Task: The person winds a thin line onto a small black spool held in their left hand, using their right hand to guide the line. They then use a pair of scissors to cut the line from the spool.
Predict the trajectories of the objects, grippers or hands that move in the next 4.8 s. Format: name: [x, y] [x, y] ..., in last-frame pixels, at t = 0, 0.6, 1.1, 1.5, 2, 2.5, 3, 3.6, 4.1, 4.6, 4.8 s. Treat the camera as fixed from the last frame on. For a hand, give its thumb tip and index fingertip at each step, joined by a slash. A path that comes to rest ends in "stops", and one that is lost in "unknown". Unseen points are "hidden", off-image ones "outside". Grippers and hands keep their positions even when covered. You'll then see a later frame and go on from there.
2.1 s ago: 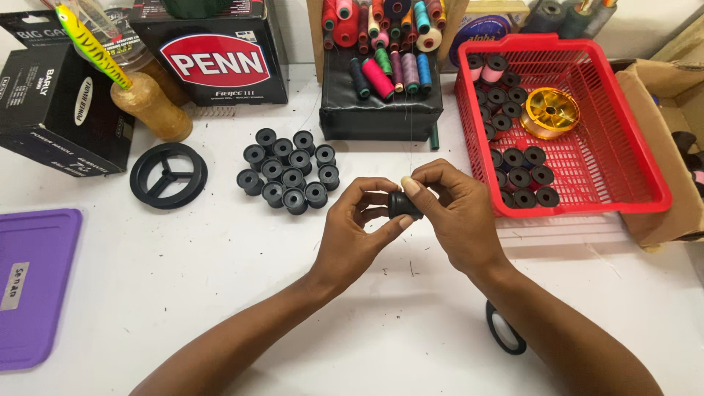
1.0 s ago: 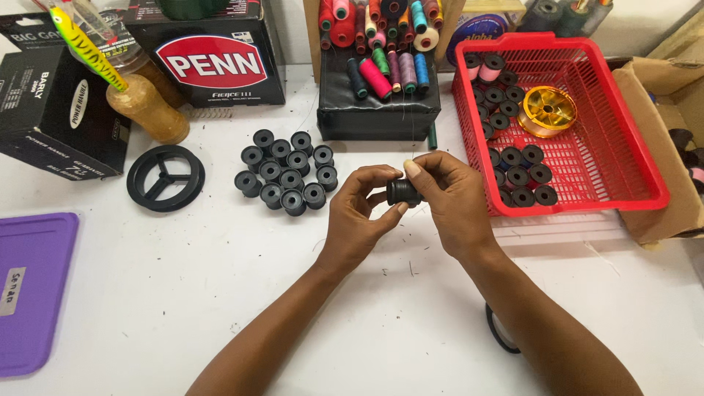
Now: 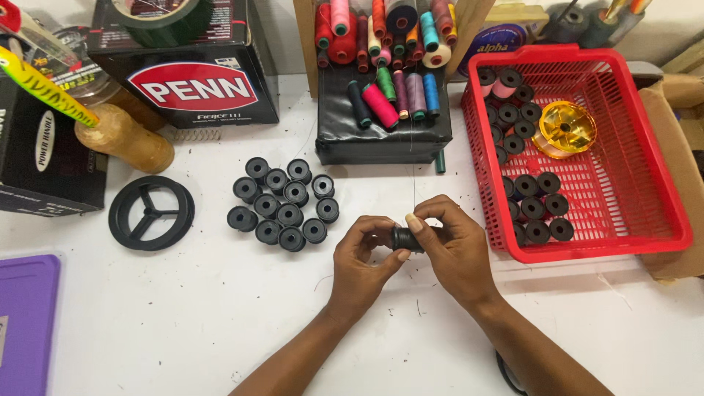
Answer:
small black spool with thin line: [406, 239] [405, 246] [406, 246] [407, 248] [412, 245] [412, 248] [415, 252] stops
left hand: [409, 250]/[391, 226] [414, 258]/[393, 227] [414, 259]/[397, 231] [415, 260]/[398, 235] [415, 257]/[396, 228] [418, 261]/[401, 233] [426, 264]/[405, 236] [428, 266]/[402, 231] stops
right hand: [415, 218]/[413, 223] [417, 226]/[416, 231] [419, 224]/[417, 230] [417, 224]/[417, 229] [419, 226]/[419, 231] [418, 224]/[418, 232] [421, 228]/[419, 233] [425, 226]/[424, 232] [426, 225]/[426, 229] [431, 222]/[428, 230] [426, 227]/[425, 233]

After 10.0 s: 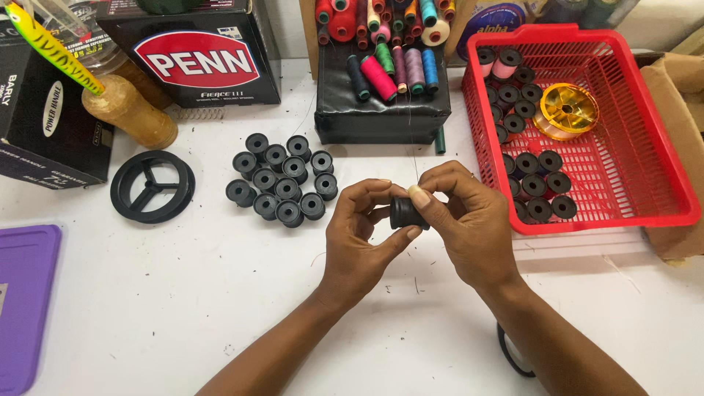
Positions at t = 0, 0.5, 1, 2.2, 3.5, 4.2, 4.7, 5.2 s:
small black spool with thin line: [408, 212] [412, 215] [406, 209] [395, 227] [344, 177] [353, 184] stops
black-handled scissors: [509, 349] [509, 349] [509, 349] [507, 295] [469, 255] [466, 255] [473, 257] [503, 257]
left hand: [421, 230]/[388, 183] [428, 239]/[391, 184] [417, 218]/[405, 192] [391, 237]/[403, 219] [364, 185]/[334, 163] [371, 195]/[348, 173] [372, 198]/[346, 171] [379, 197]/[352, 170]
right hand: [418, 191]/[417, 195] [422, 188]/[420, 195] [433, 176]/[417, 174] [541, 348]/[545, 311] [481, 307]/[519, 248] [485, 294]/[521, 251] [490, 291]/[534, 256] [506, 293]/[538, 259]

